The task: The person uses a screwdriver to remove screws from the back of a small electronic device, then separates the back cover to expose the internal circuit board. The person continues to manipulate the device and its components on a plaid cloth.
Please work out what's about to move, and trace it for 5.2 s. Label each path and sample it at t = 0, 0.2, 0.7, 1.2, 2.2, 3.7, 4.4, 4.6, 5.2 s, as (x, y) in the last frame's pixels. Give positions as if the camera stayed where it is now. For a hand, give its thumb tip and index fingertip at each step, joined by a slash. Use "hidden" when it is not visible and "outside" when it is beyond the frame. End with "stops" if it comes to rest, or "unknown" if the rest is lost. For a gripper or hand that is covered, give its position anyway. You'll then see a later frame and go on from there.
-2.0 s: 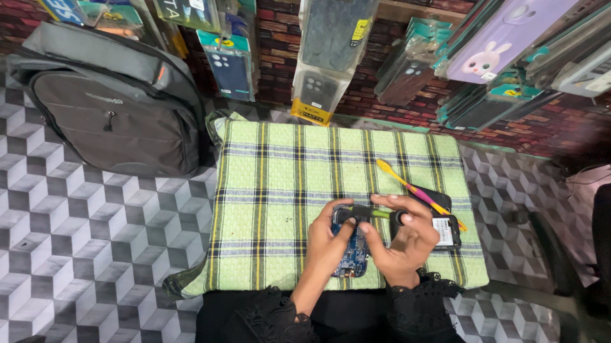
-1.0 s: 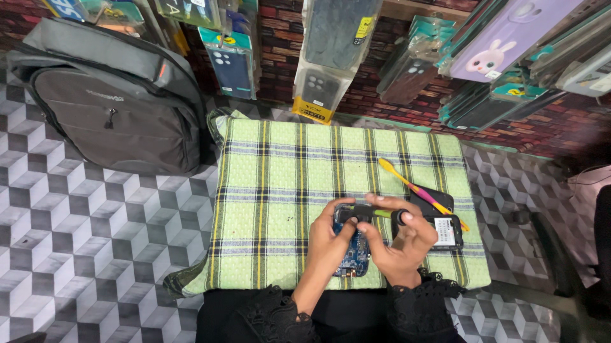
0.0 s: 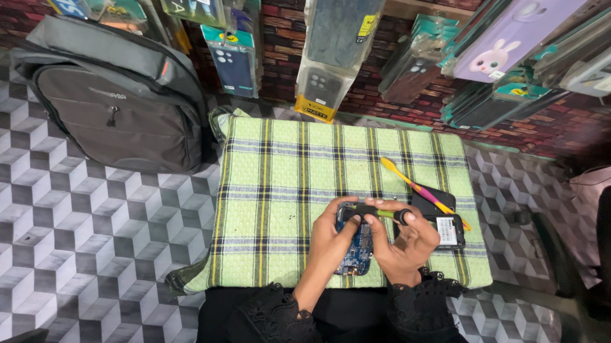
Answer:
green and black screwdriver: (381, 212) (382, 213) (382, 215) (377, 217) (386, 211) (415, 211) (404, 216) (405, 217) (399, 217)
left hand: (358, 216)/(358, 198) (358, 217)/(359, 200) (358, 217)/(358, 199) (358, 217)/(358, 199) (358, 214)/(358, 198) (331, 200)/(353, 202) (359, 212)/(356, 201) stops
right hand: (368, 218)/(406, 214) (370, 218)/(407, 216) (370, 219)/(407, 218) (365, 224)/(400, 223) (380, 217)/(416, 213) (409, 215)/(456, 217) (398, 220)/(438, 222) (398, 220)/(439, 222) (395, 220)/(433, 224)

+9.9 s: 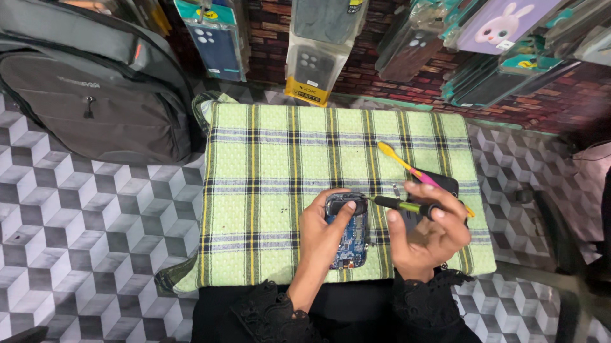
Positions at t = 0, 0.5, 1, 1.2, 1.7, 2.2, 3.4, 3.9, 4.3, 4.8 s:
green and black screwdriver: (401, 205) (399, 205) (405, 209) (408, 209) (409, 204) (406, 204) (424, 201) (424, 206) (420, 207) (416, 208)
left hand: (353, 205)/(351, 193) (354, 205)/(351, 194) (359, 206)/(351, 183) (360, 201)/(360, 193) (345, 199)/(350, 198) (323, 190)/(338, 188) (344, 200)/(349, 197) stops
right hand: (391, 211)/(434, 215) (387, 207)/(430, 210) (395, 210)/(449, 215) (399, 210)/(453, 214) (402, 205)/(455, 209) (400, 204)/(450, 208) (429, 189)/(434, 190) (418, 198)/(428, 199) (416, 200)/(428, 201) (409, 202)/(423, 202)

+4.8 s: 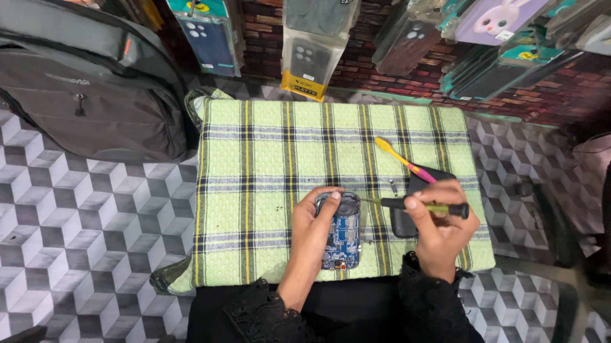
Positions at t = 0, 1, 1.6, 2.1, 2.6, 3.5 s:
green and black screwdriver: (414, 205) (409, 207) (431, 208) (405, 218) (484, 195) (394, 207)
blue circuit board: (341, 234) (343, 244) (356, 258) (353, 256) (435, 204) (447, 214)
left hand: (338, 194)/(345, 191) (341, 198)/(349, 195) (346, 202)/(346, 187) (340, 197)/(339, 183) (341, 197)/(342, 185) (331, 187)/(336, 177)
right hand: (408, 199)/(421, 199) (426, 187)/(423, 187) (461, 186)/(444, 177) (378, 253)/(391, 218) (480, 190)/(471, 181) (378, 205)/(390, 197)

